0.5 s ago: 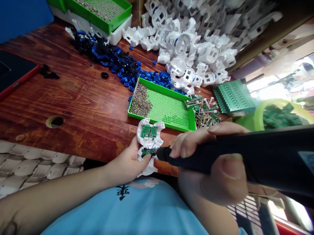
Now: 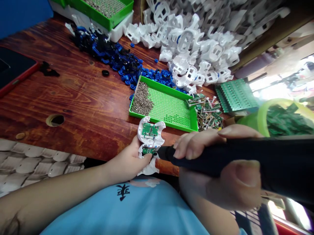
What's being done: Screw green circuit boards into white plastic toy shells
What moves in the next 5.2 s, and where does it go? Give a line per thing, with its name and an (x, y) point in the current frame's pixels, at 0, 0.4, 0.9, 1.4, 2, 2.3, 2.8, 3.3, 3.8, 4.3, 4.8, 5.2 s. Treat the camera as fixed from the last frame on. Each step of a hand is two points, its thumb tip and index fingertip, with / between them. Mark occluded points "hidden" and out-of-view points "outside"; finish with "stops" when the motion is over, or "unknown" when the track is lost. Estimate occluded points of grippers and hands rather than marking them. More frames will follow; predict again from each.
black electric screwdriver: (255, 160) hidden (275, 148) (255, 79) (277, 91) hidden hidden (285, 161) (262, 79) (255, 75) (294, 103) hidden
left hand: (156, 152)/(154, 133) (154, 151)/(152, 134) (153, 152)/(154, 141) (157, 152)/(156, 140) (154, 151)/(154, 140) (154, 150)/(153, 137) (153, 150)/(151, 137) (155, 152)/(154, 140) (156, 152)/(155, 140) (158, 153)/(155, 142) (155, 155)/(155, 139) (152, 158)/(154, 137)
right hand: (236, 162)/(235, 136) (226, 176)/(224, 151) (288, 147)/(273, 119) (213, 86)/(213, 83) (248, 86)/(246, 84) unknown

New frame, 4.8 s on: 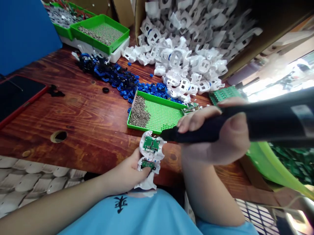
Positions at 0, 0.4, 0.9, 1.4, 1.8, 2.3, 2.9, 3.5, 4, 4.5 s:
black electric screwdriver: (250, 121) (235, 132) (230, 143) (245, 101) (233, 91) (228, 90) (246, 176) (237, 179) (224, 188) (249, 151)
left hand: (153, 166)/(153, 150) (151, 169)/(152, 148) (150, 169)/(150, 144) (152, 170)/(152, 153) (153, 173)/(154, 153) (154, 177)/(156, 153) (147, 178)/(153, 152) (150, 176)/(153, 149) (149, 174)/(151, 145) (149, 171)/(151, 148)
right hand: (234, 112)/(226, 106) (205, 127)/(203, 116) (197, 141)/(194, 130) (211, 101)/(209, 98) (197, 98)/(199, 97) (194, 98)/(197, 98) unknown

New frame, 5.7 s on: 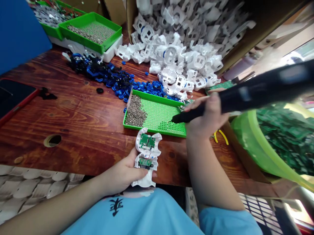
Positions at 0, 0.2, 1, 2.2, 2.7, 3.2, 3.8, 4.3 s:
black electric screwdriver: (245, 96) (253, 159) (224, 199) (286, 163) (299, 181) stops
white toy shell with two circuit boards: (146, 157) (146, 156) (146, 157) (149, 162) (148, 168) (149, 164) (151, 163) (152, 165)
left hand: (152, 171)/(151, 149) (151, 169)/(151, 150) (149, 175)/(150, 147) (154, 179)/(153, 159) (144, 188)/(156, 162) (151, 182)/(155, 151) (156, 177)/(157, 156) (156, 180)/(159, 157)

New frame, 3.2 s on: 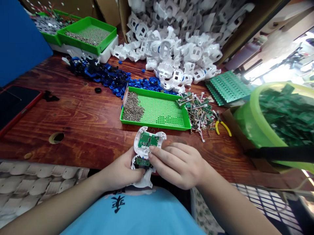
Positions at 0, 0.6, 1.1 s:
left hand: (148, 172)/(153, 144) (153, 168)/(155, 149) (153, 171)/(156, 149)

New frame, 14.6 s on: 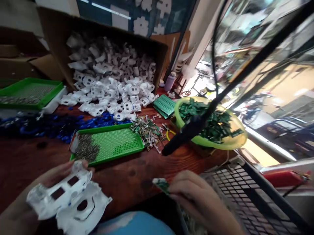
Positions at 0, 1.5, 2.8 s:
white plastic toy shell: (71, 198) (93, 194) (93, 202)
small green circuit board: (162, 186) (131, 176) (98, 180)
left hand: (83, 150)/(90, 158) (84, 167)/(104, 167) (100, 184)/(105, 175)
right hand: (173, 192)/(169, 189) (135, 185)/(134, 184) (105, 189)/(104, 186)

